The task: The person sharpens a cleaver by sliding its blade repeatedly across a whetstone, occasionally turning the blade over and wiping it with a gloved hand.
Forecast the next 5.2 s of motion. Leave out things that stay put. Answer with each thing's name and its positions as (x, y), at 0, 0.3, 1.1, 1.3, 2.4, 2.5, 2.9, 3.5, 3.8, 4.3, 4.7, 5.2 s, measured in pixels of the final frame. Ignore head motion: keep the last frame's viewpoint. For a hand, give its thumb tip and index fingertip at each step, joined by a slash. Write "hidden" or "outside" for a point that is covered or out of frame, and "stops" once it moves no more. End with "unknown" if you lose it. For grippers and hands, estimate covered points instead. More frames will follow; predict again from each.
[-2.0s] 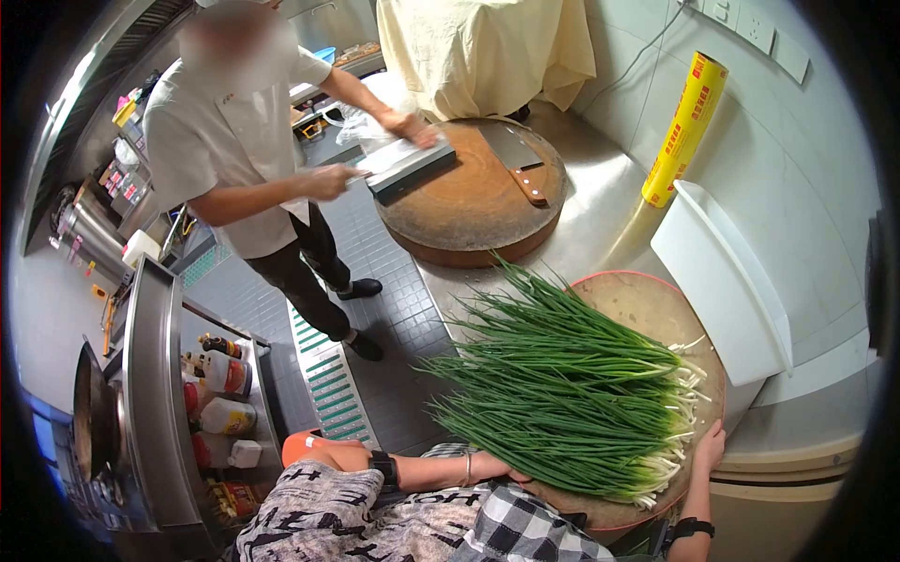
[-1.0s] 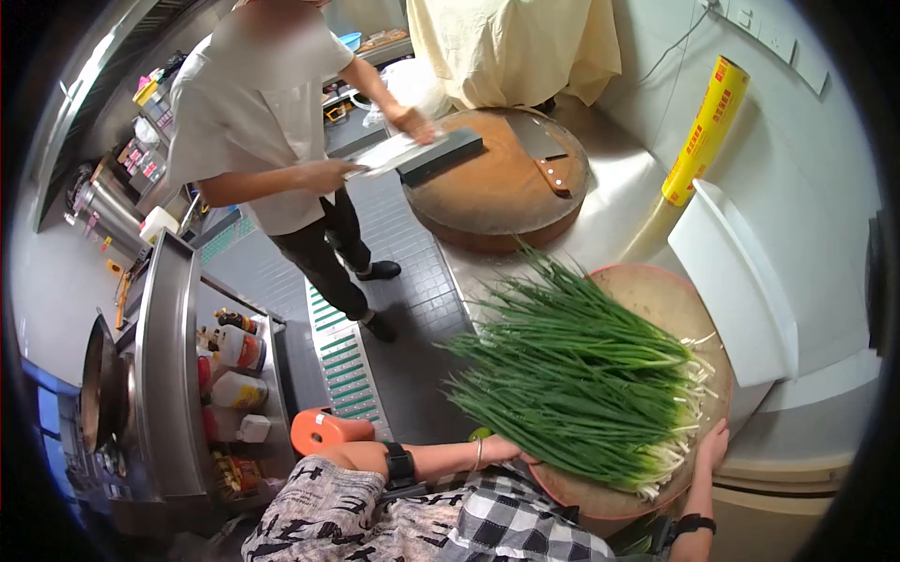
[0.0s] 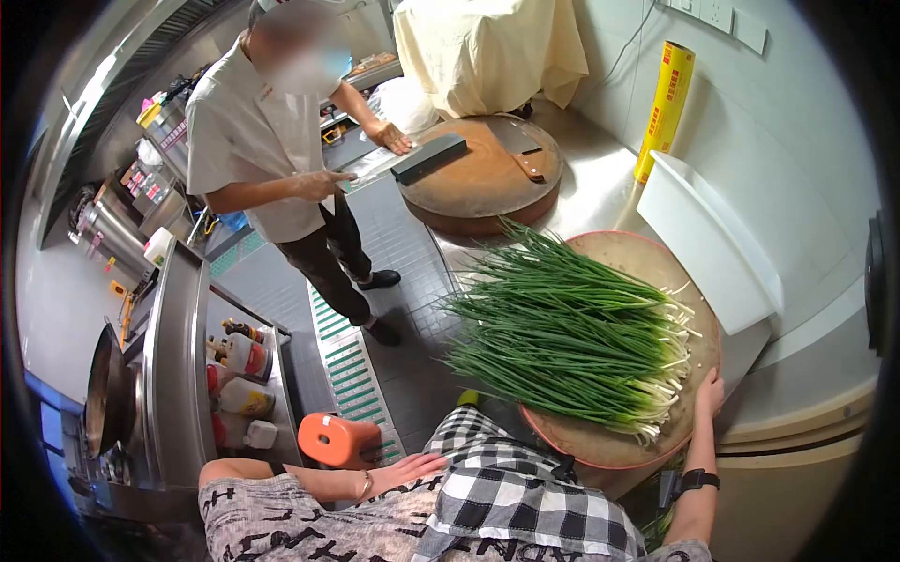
steel cleaver with metal handle: (380, 164) (391, 157) (386, 157) (435, 134) (442, 154) (425, 164) (444, 153) (415, 167) (429, 160) (434, 157) (438, 155) (443, 152)
left hand: (413, 491)/(437, 463) (435, 486)/(464, 457) (445, 467)/(465, 451) stops

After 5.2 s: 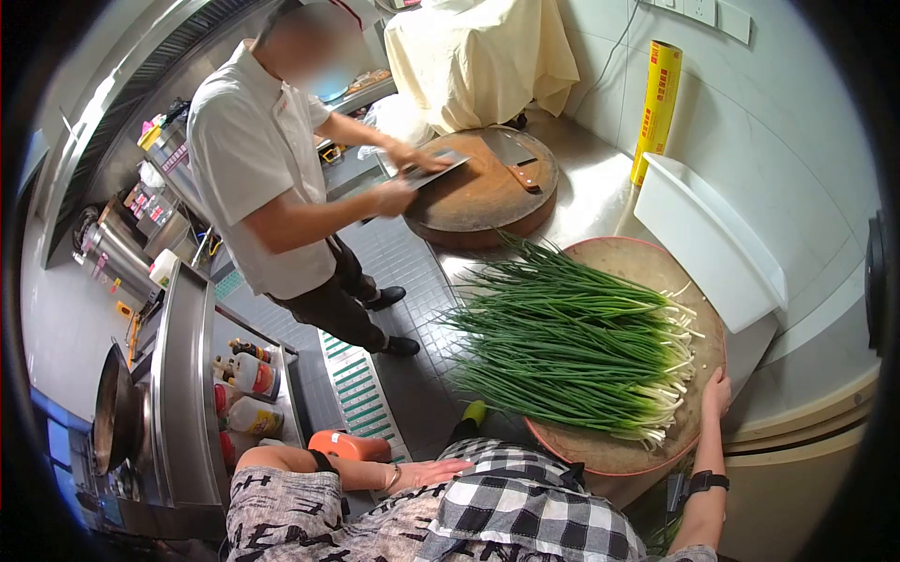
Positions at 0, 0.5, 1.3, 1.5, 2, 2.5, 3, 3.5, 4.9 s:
steel cleaver with metal handle: (436, 169) (471, 89) (394, 169) (394, 171) (399, 94) (362, 80) (347, 77) (341, 77) (520, 207)

